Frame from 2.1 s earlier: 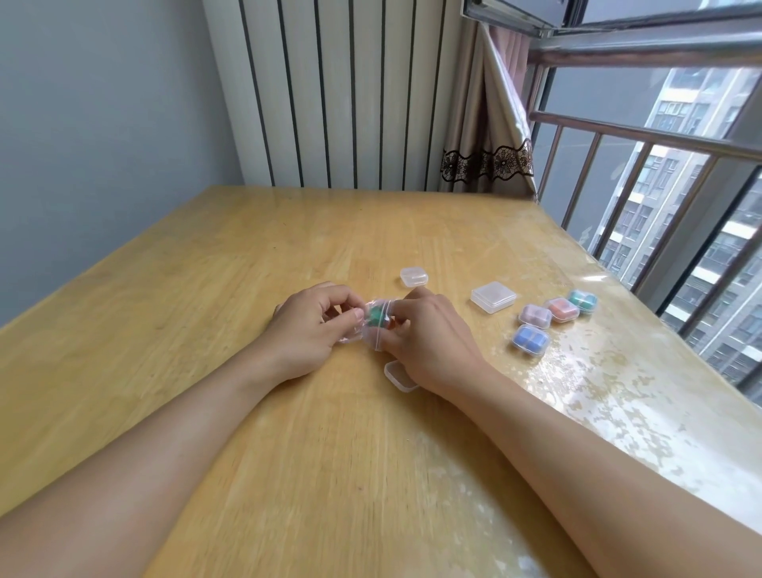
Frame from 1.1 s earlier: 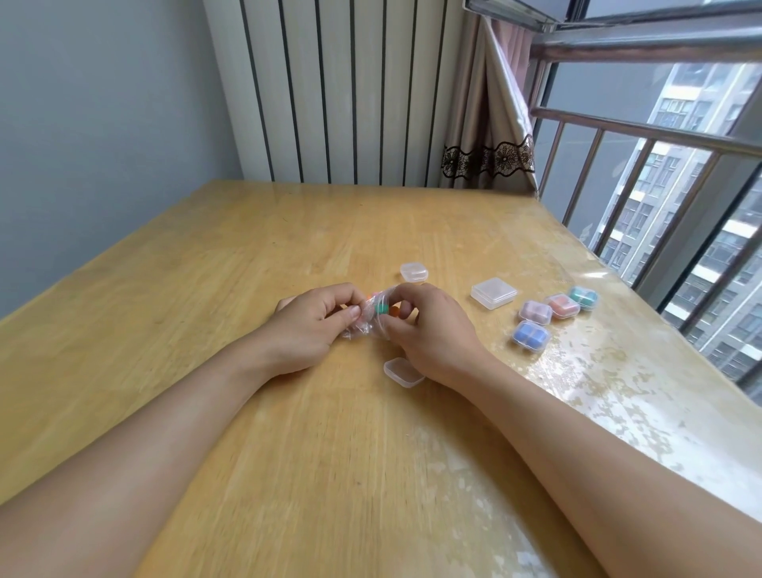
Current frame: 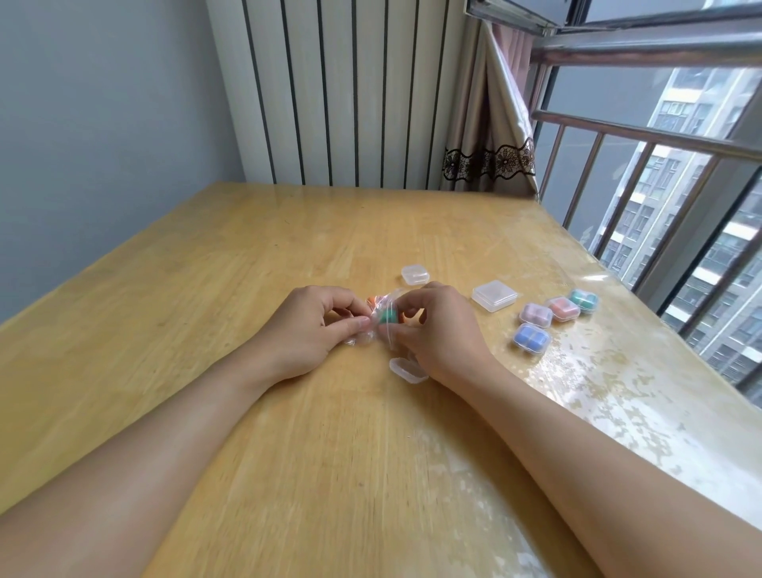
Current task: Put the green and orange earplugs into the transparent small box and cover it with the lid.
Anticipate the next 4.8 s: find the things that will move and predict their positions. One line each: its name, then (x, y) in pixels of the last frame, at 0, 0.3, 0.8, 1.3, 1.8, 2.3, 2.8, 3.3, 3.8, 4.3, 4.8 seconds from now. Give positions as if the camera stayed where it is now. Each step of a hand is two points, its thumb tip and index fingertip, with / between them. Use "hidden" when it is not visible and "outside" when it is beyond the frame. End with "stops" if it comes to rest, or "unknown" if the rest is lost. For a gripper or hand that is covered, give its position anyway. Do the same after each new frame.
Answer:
pair of green earplugs: (388, 315) (394, 307) (396, 307) (409, 330) (422, 347) (423, 360) (420, 345) (426, 367) (412, 371) (415, 375) (418, 376)
pair of orange earplugs: (373, 303) (368, 300) (363, 305) (375, 321) (389, 312) stops
left hand: (366, 321)/(374, 322) (364, 325)/(370, 318) (343, 330)/(348, 311) (335, 325)/(352, 319) (390, 357)/(383, 341) (420, 396)/(412, 382) (421, 396)/(421, 351) (424, 373)/(429, 363) (417, 381)/(420, 362) (418, 388)/(420, 368) (417, 388)/(402, 341)
right hand: (382, 328)/(387, 325) (394, 313)/(391, 313) (400, 308)/(397, 316) (411, 335)/(411, 336) (419, 357)/(425, 349) (415, 373)/(425, 367) (418, 337)/(420, 341) (408, 356)/(428, 357) (414, 363)/(422, 365) (411, 371)/(436, 343) (407, 369)/(425, 354)

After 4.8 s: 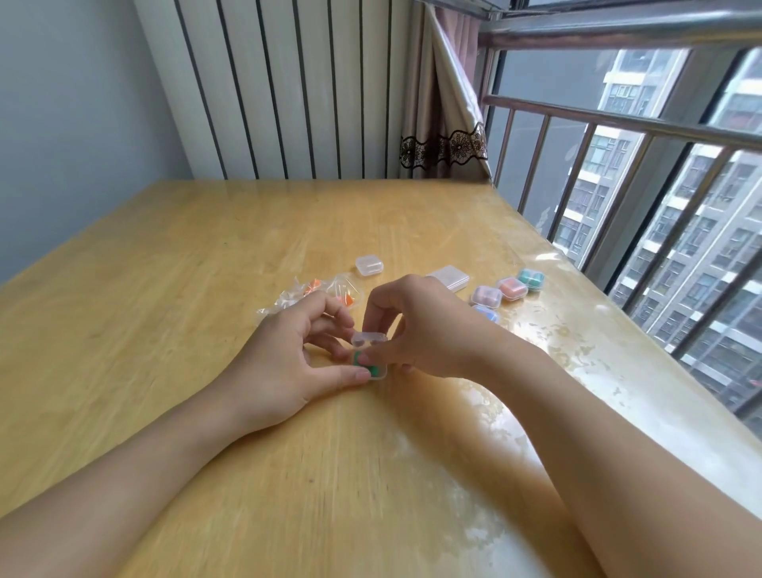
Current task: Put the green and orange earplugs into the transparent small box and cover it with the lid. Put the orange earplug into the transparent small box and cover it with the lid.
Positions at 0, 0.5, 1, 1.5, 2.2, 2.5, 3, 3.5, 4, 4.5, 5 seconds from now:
clear plastic zip bag: (316, 292) (316, 292) (316, 292) (316, 292) (316, 292) (316, 292) (316, 292) (316, 292) (316, 292) (316, 292) (298, 303)
pair of green earplugs: (369, 366) (372, 368) (367, 361) (443, 316) stops
pair of orange earplugs: (333, 293) (333, 293) (333, 293) (333, 293) (333, 293) (333, 293) (333, 293) (333, 293) (333, 293) (333, 293) (312, 286)
small transparent hinged box: (370, 356) (371, 363) (368, 361) (443, 316) stops
small transparent hinged box: (369, 265) (369, 265) (369, 265) (369, 265) (367, 253) (345, 312) (346, 299) (349, 311) (349, 306) (380, 356) (371, 361)
left hand: (369, 378)/(351, 333) (371, 387)/(366, 345) (367, 379)/(364, 356) (306, 327)/(300, 281) (284, 294)/(290, 264) (349, 309)/(357, 310) (353, 305)/(349, 284) (352, 321)/(359, 309) (332, 307)/(337, 303) (296, 273)/(292, 290) (311, 306)/(282, 266)
right hand: (358, 360)/(375, 344) (372, 345)/(375, 347) (364, 380)/(367, 354) (427, 307)/(432, 287) (366, 261)/(359, 237) (350, 342)/(332, 278) (353, 293)/(345, 283) (352, 312)/(354, 289) (381, 303)/(364, 287) (378, 339)/(382, 326) (349, 299)/(336, 305)

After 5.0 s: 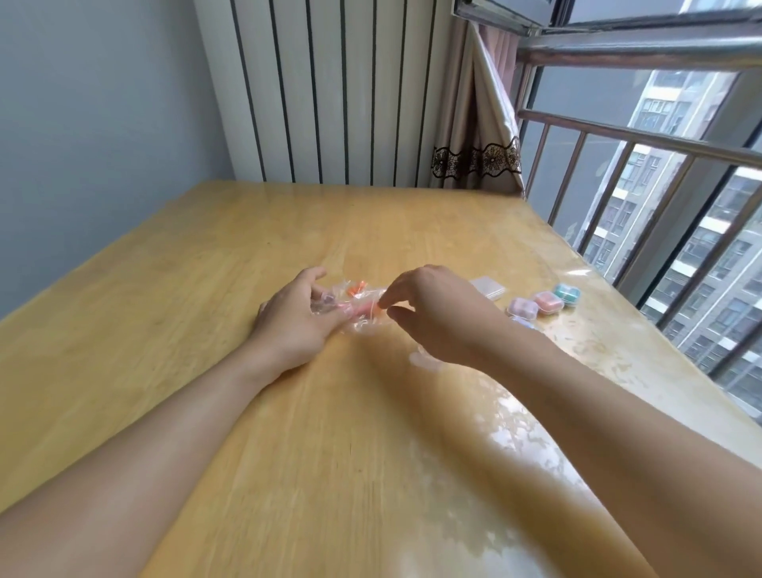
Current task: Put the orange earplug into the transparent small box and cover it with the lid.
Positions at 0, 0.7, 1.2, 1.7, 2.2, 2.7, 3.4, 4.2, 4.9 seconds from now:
clear plastic zip bag: (351, 305) (344, 313) (344, 323) (349, 304) (352, 314) (355, 317) (342, 315) (338, 309) (338, 309)
pair of orange earplugs: (357, 290) (326, 284) (357, 327) (359, 300) (358, 308) (373, 328) (388, 305) (421, 357) (424, 348)
small transparent hinged box: (425, 359) (425, 359) (425, 359) (425, 359) (425, 359) (425, 359) (425, 359) (436, 378) (430, 364)
left hand: (354, 308)/(327, 269) (312, 265)/(329, 282) (349, 293)/(334, 305) (328, 278)/(335, 296) (346, 292)/(340, 296) (343, 295)/(331, 298) (333, 300)/(328, 273) (431, 384)/(422, 377) (426, 379)/(416, 365)
right hand: (393, 304)/(379, 309) (369, 337)/(362, 282) (374, 329)/(369, 324) (366, 333)/(360, 282) (369, 315)/(367, 306) (371, 309)/(380, 318) (385, 318)/(383, 306) (431, 364)/(408, 351) (423, 349)/(412, 342)

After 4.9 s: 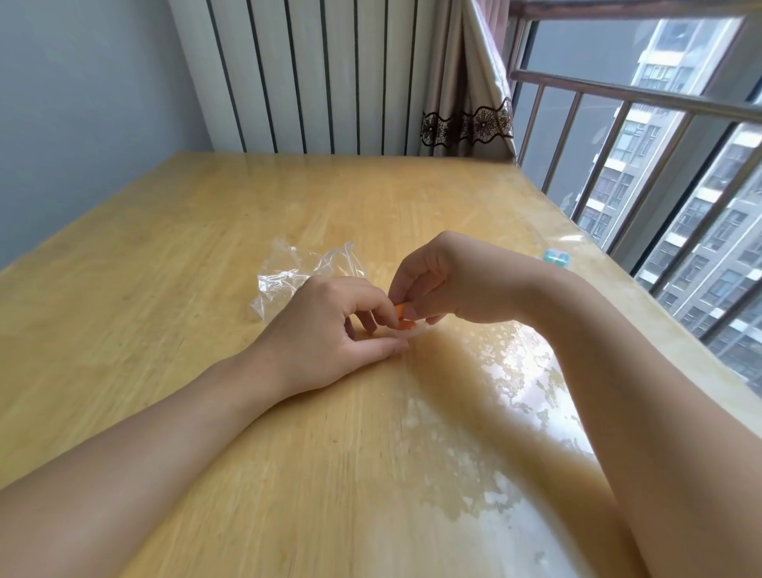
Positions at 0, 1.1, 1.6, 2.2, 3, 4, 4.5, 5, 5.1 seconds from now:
pair of orange earplugs: (404, 316) (401, 334) (404, 325) (385, 321) (383, 318) (389, 322) (386, 322) (372, 271) (381, 267)
small transparent hinged box: (407, 330) (405, 337) (405, 334) (387, 319) (391, 320) (389, 315) (387, 312) (370, 270) (378, 265)
left hand: (405, 347)/(396, 333) (410, 352)/(406, 325) (396, 324)/(407, 329) (399, 336)/(394, 315) (397, 334)/(392, 313) (390, 327)/(379, 295) (402, 337)/(393, 274) (380, 264)/(363, 257) (371, 269)/(364, 263)
right hand: (403, 316)/(392, 310) (400, 336)/(409, 322) (394, 342)/(398, 321) (397, 331)/(399, 320) (391, 322)/(396, 315) (389, 315)/(400, 303) (391, 315)/(386, 294) (360, 281)/(364, 273) (363, 278)/(367, 271)

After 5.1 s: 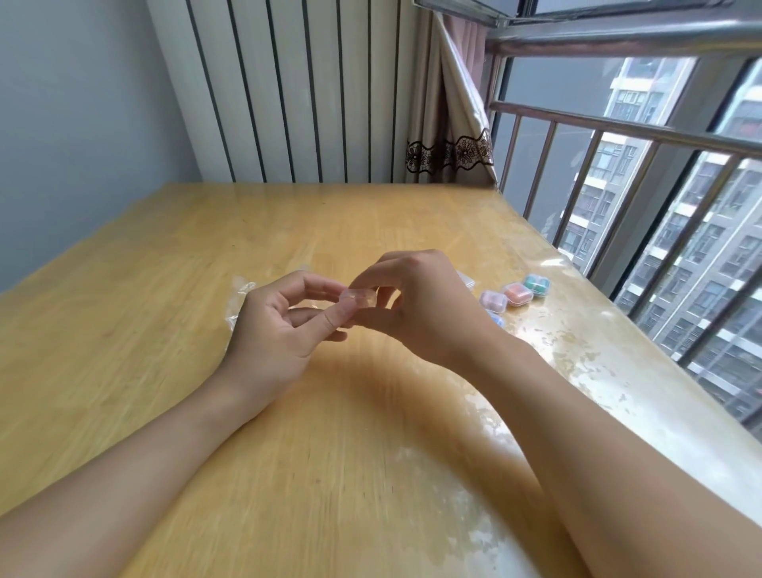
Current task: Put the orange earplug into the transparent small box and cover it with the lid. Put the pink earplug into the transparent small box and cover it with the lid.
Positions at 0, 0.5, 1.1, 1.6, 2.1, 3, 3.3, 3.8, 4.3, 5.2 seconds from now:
pair of orange earplugs: (363, 299) hidden hidden hidden hidden hidden hidden hidden (461, 304) (461, 304)
small transparent hinged box: (360, 299) (360, 314) (454, 297) hidden hidden hidden hidden hidden (461, 304) (461, 304)
larger flat translucent box: (466, 280) (466, 280) (466, 280) (444, 284) (354, 251) (285, 289) (301, 292) (303, 302) (271, 310) (304, 312)
left hand: (353, 302)/(346, 295) (361, 317)/(348, 306) (359, 324)/(355, 311) (298, 311)/(282, 281) (331, 306)/(312, 242) (327, 278)/(356, 293) (354, 309)/(347, 278) (356, 311)/(341, 261) (358, 338)/(350, 273) (364, 326)/(340, 272)
right hand: (346, 311)/(350, 303) (355, 326)/(355, 314) (448, 301)/(465, 296) (436, 282)/(449, 257) (381, 255)/(377, 237) (350, 312)/(342, 262) (353, 297)/(342, 289) (355, 297)/(340, 318) (336, 310)/(355, 339) (362, 310)/(349, 325)

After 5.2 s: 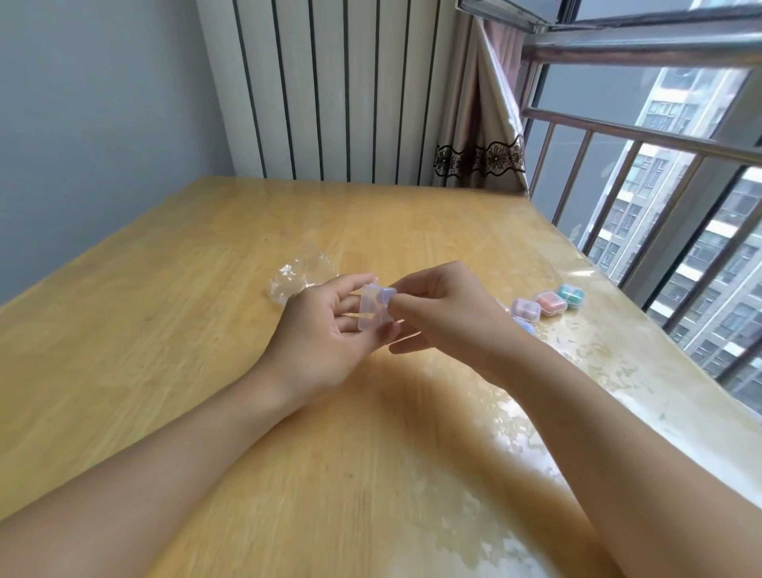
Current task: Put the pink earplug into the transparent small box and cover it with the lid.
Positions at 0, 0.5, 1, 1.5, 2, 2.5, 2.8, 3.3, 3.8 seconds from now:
larger flat translucent box: (376, 306) (379, 306) (385, 314) (383, 321) (382, 322) (375, 284) (375, 300) (384, 305) (375, 308)
left hand: (400, 326)/(376, 271) (393, 322)/(384, 285) (378, 298)/(402, 306) (379, 299)/(401, 316) (376, 297)/(398, 314) (371, 288)/(391, 298) (372, 293)/(389, 314) (387, 299)/(394, 321) (384, 295)/(393, 315)
right hand: (398, 310)/(384, 324) (392, 308)/(390, 288) (384, 329)/(396, 312) (381, 332)/(389, 318) (379, 332)/(391, 315) (367, 313)/(387, 315) (382, 316)/(398, 291) (374, 317)/(388, 300) (378, 313)/(385, 297)

